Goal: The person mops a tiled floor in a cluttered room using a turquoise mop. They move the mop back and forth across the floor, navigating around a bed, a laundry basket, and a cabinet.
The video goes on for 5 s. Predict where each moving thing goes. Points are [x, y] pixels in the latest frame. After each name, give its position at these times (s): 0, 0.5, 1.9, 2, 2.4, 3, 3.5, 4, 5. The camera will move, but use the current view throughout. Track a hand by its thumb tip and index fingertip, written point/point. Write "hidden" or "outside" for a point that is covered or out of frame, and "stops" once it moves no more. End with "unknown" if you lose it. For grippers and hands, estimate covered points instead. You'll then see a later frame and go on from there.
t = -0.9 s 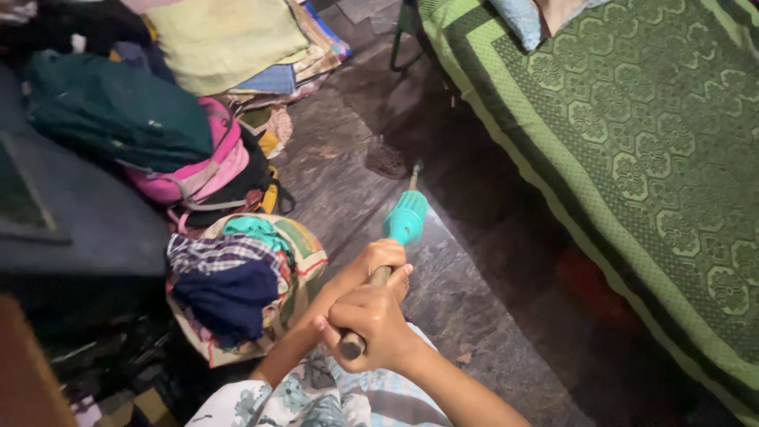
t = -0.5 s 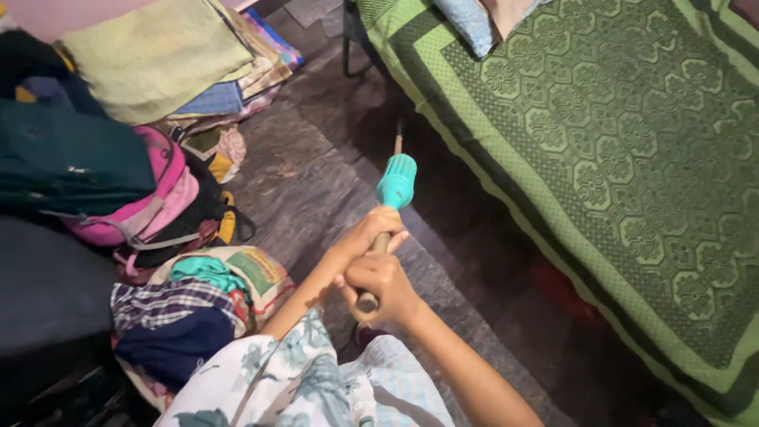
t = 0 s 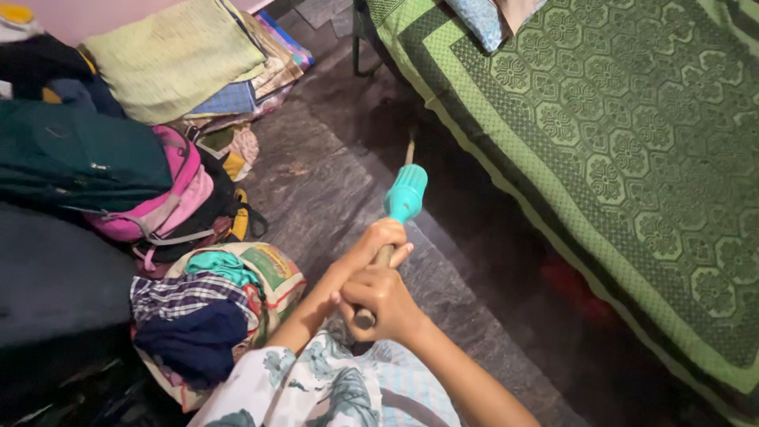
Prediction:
turquoise mop with wooden handle: [406, 195] [318, 405] [478, 269] [473, 292] outside outside [511, 346] [510, 378] outside
left hand: [410, 248]/[399, 242] outside [470, 316]/[463, 311] [466, 339]/[459, 332] outside outside [496, 405]/[489, 398] outside outside
right hand: [340, 299]/[359, 307] outside [413, 373]/[437, 390] [403, 395]/[428, 413] outside outside outside outside outside

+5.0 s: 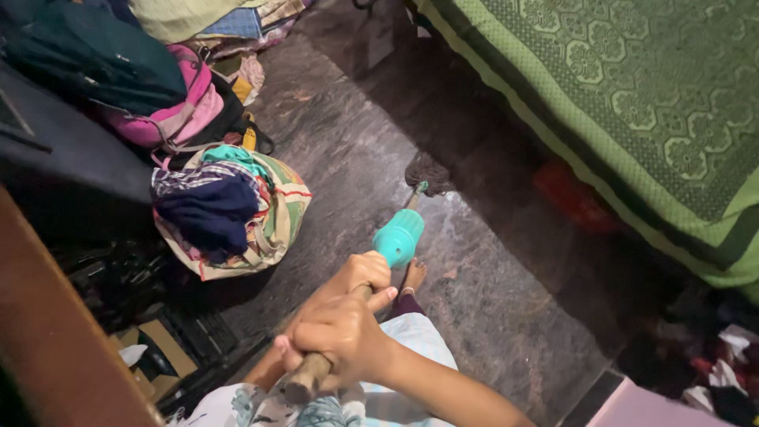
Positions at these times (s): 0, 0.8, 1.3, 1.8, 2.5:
turquoise mop with wooden handle: [398, 237] [486, 129] [435, 192] [375, 259] [471, 119]
left hand: [387, 305]/[378, 293] [476, 194]/[463, 186] [429, 254]/[419, 242] [391, 332]/[385, 319] [497, 178]/[489, 177]
right hand: [283, 342]/[320, 350] [427, 198]/[446, 207] [343, 290]/[379, 296] [289, 392]/[320, 384] [478, 173]/[490, 189]

